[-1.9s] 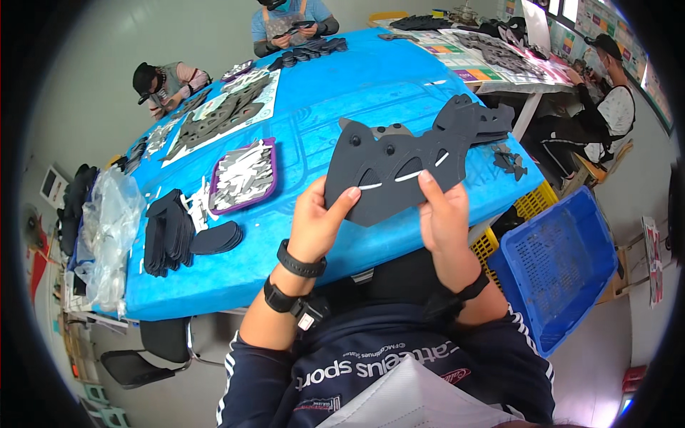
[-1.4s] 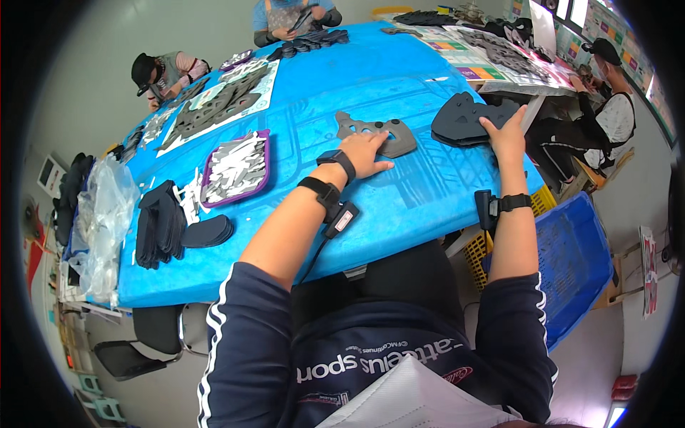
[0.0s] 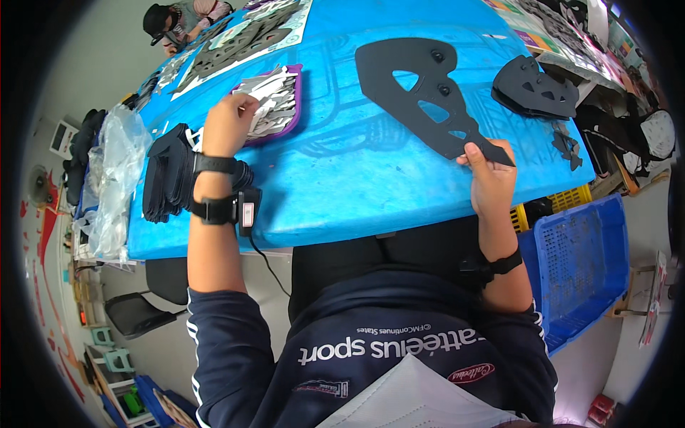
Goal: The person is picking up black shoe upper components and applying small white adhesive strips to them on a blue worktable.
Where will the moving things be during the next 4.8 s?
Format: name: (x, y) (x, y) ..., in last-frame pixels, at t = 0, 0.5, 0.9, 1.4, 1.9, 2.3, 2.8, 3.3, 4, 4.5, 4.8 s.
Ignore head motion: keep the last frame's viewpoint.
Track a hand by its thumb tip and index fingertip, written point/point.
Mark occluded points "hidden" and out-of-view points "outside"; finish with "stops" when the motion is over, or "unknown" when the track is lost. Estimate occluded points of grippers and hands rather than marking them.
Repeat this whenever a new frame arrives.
black shoe upper with cutouts: (426, 98) (381, 114) (329, 182) (339, 199) (346, 197) (346, 201) (322, 187) (484, 97) (465, 105) (468, 113) (362, 191)
short white and gray adhesive strip: hidden (378, 191) (380, 194) (383, 199) (384, 197) (385, 200) (384, 193) hidden hidden (505, 144) (431, 184)
long white and gray adhesive strip: hidden hidden hidden hidden hidden hidden hidden hidden (268, 103) (373, 187) (373, 190)
left hand: (257, 110)/(258, 104) (380, 204)/(370, 176) (357, 195)/(344, 200) (357, 212)/(361, 199) (360, 207)/(363, 197) (361, 212)/(365, 195) (363, 210)/(352, 196) (277, 156)/(280, 126) (276, 88)/(279, 86) (368, 190)/(365, 157) (309, 211)/(303, 178)
right hand: (469, 146)/(474, 143) (452, 169)/(464, 169) (398, 185)/(413, 186) (401, 202)/(414, 197) (404, 200)/(416, 195) (404, 204)/(414, 196) (389, 206)/(394, 183) (499, 139)/(503, 148) (485, 137)/(487, 136) (488, 150)/(491, 142) (418, 200)/(423, 193)

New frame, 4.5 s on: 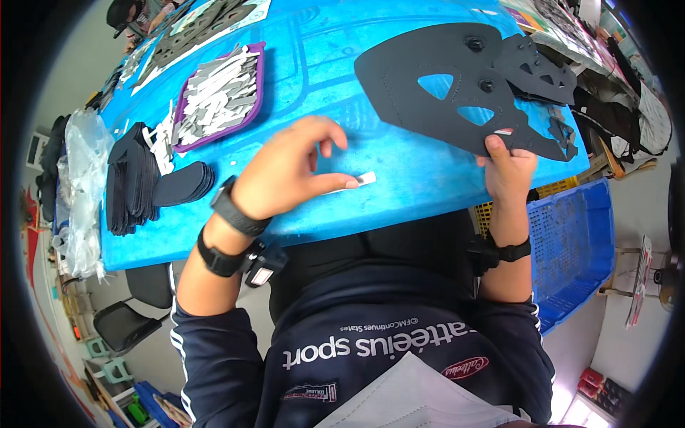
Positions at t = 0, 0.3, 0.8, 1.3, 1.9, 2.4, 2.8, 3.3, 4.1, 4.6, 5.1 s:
black shoe upper with cutouts: (460, 94) (338, 192) (339, 185) (340, 187) (341, 183) (341, 181) (337, 182) (336, 172) (440, 146) (337, 182) (337, 182)
short white and gray adhesive strip: (503, 132) (425, 186) (406, 175) (397, 181) (396, 180) (395, 179) (391, 177) (414, 168) (341, 180) (299, 188) hidden
long white and gray adhesive strip: (351, 183) (351, 186) (350, 190) (350, 195) (349, 190) (349, 190) (347, 190) (350, 187) (458, 157) (352, 185) hidden
black mesh lining with white backing: (180, 184) (180, 184) (180, 184) (180, 184) (180, 184) (180, 184) (180, 184) (180, 184) (180, 184) (184, 177) (253, 208)
left hand: (345, 187)/(340, 148) (277, 225)/(268, 182) (289, 221)/(283, 217) (289, 221)/(284, 218) (286, 211)/(282, 216) (289, 211)/(278, 220) (292, 211)/(276, 222) (283, 201)/(285, 195) (242, 204)/(210, 149) (190, 199)/(182, 161) (231, 289)/(177, 203)
right hand: (484, 138)/(487, 128) (406, 201)/(411, 192) (403, 180)/(413, 174) (402, 182)/(406, 165) (401, 177)/(404, 165) (402, 177)/(403, 164) (401, 175)/(403, 162) (395, 197)/(401, 159) (466, 158)/(473, 121) (365, 225)/(364, 158) (359, 256)/(358, 173)

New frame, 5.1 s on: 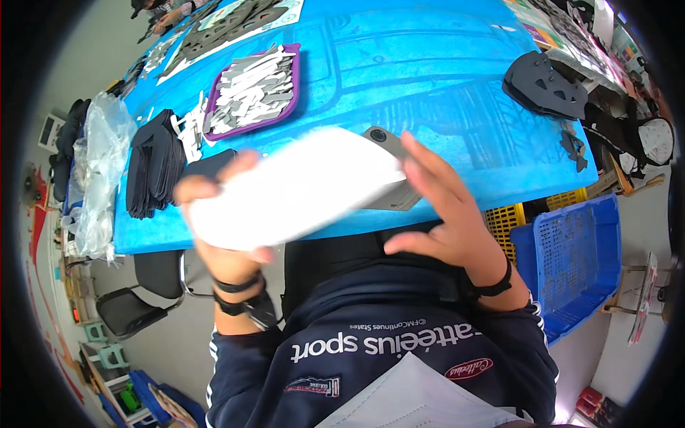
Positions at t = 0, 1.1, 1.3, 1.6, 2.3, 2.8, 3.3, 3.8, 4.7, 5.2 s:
black shoe upper with cutouts: (393, 177) (357, 176) (355, 176) (355, 174) (351, 178) (356, 174) (352, 219) (488, 154) (543, 84) (533, 90)
black mesh lining with white backing: (294, 190) (355, 194) (354, 195) (353, 192) (356, 188) (352, 182) (366, 216) (521, 160) hidden hidden
left hand: (268, 264)/(217, 181) (324, 220)/(323, 195) (322, 225)/(319, 197) (323, 219)/(322, 192) (331, 221)/(331, 191) (325, 223)/(338, 172) (284, 249)/(258, 245) (452, 187)/(431, 115) (325, 190)/(302, 141) (299, 181)/(281, 136)
right hand: (386, 245)/(394, 166) (404, 212)/(404, 194) (404, 212)/(397, 189) (402, 211)/(397, 187) (401, 213)/(399, 191) (381, 211)/(375, 178) (399, 222)/(385, 195) (538, 167)/(537, 143) (544, 61)/(554, 36) (552, 98)/(544, 72)

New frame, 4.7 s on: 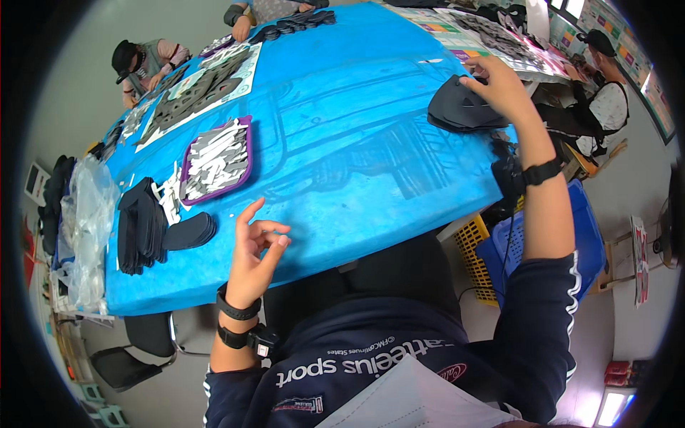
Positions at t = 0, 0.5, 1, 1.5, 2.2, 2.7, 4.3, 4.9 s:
black shoe upper with cutouts: (468, 104) (466, 111) (474, 120) hidden hidden hidden hidden hidden
stack of black shoe uppers: (466, 108) (463, 111) (467, 117) (362, 138) (368, 202) (363, 200) (361, 194) (358, 194)
left hand: (281, 238)/(258, 200) (261, 233)/(243, 198) (266, 228)/(247, 192) (325, 214)/(274, 147) (355, 239)/(313, 147) (322, 196)/(321, 179) (330, 180)/(343, 162) (328, 183)/(320, 141)
right hand: (461, 83)/(469, 54) (483, 113)/(474, 91) (488, 126)/(476, 94) (399, 159)/(395, 95) (386, 211)/(369, 164) (392, 214)/(363, 159) (385, 210)/(355, 139) (378, 210)/(358, 151)

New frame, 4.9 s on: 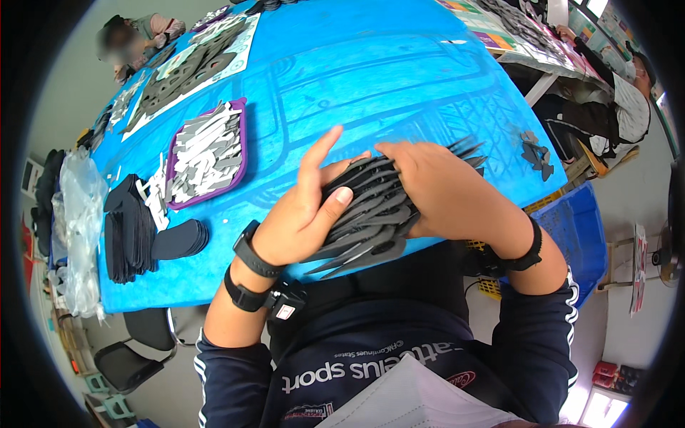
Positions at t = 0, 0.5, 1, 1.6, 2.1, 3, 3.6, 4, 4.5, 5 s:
stack of black shoe uppers: (381, 205) (386, 208) (386, 195) (396, 186) (399, 198) (393, 208) stops
left hand: (346, 195)/(336, 138) (397, 285)/(347, 151) (363, 218)/(327, 121) (379, 246)/(342, 136) (393, 258)/(360, 154) (335, 244)/(317, 142) (357, 244)/(353, 184) (362, 257)/(360, 198) (404, 272)/(395, 211) (373, 317)/(384, 251)
right hand: (400, 220)/(382, 150) (391, 237)/(375, 151) (394, 203)/(371, 132) (394, 227)/(395, 131) (406, 227)/(397, 145) (410, 220)/(391, 158) (408, 222)/(394, 159) (402, 222)/(393, 159) stops

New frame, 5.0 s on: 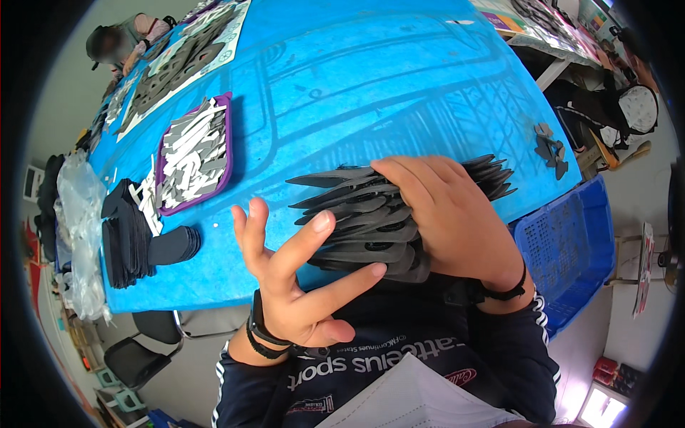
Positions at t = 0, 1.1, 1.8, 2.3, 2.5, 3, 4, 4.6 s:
stack of black shoe uppers: (385, 217) (398, 194) (565, 254) (570, 229) (537, 237) (518, 231) (522, 228) hidden
left hand: (355, 347)/(373, 271) (356, 232)/(321, 160) (523, 290)/(529, 234) (255, 224)/(223, 178) (183, 254)/(162, 224) (206, 261)/(179, 229) (209, 275)/(173, 245) (123, 117)/(117, 95)
right hand: (398, 229)/(385, 164) (399, 220)/(422, 154) (560, 283)/(561, 240) (577, 230)/(576, 226) (545, 233)/(540, 231) (526, 229)/(516, 233) (545, 228)/(532, 224) (443, 154)/(448, 112)

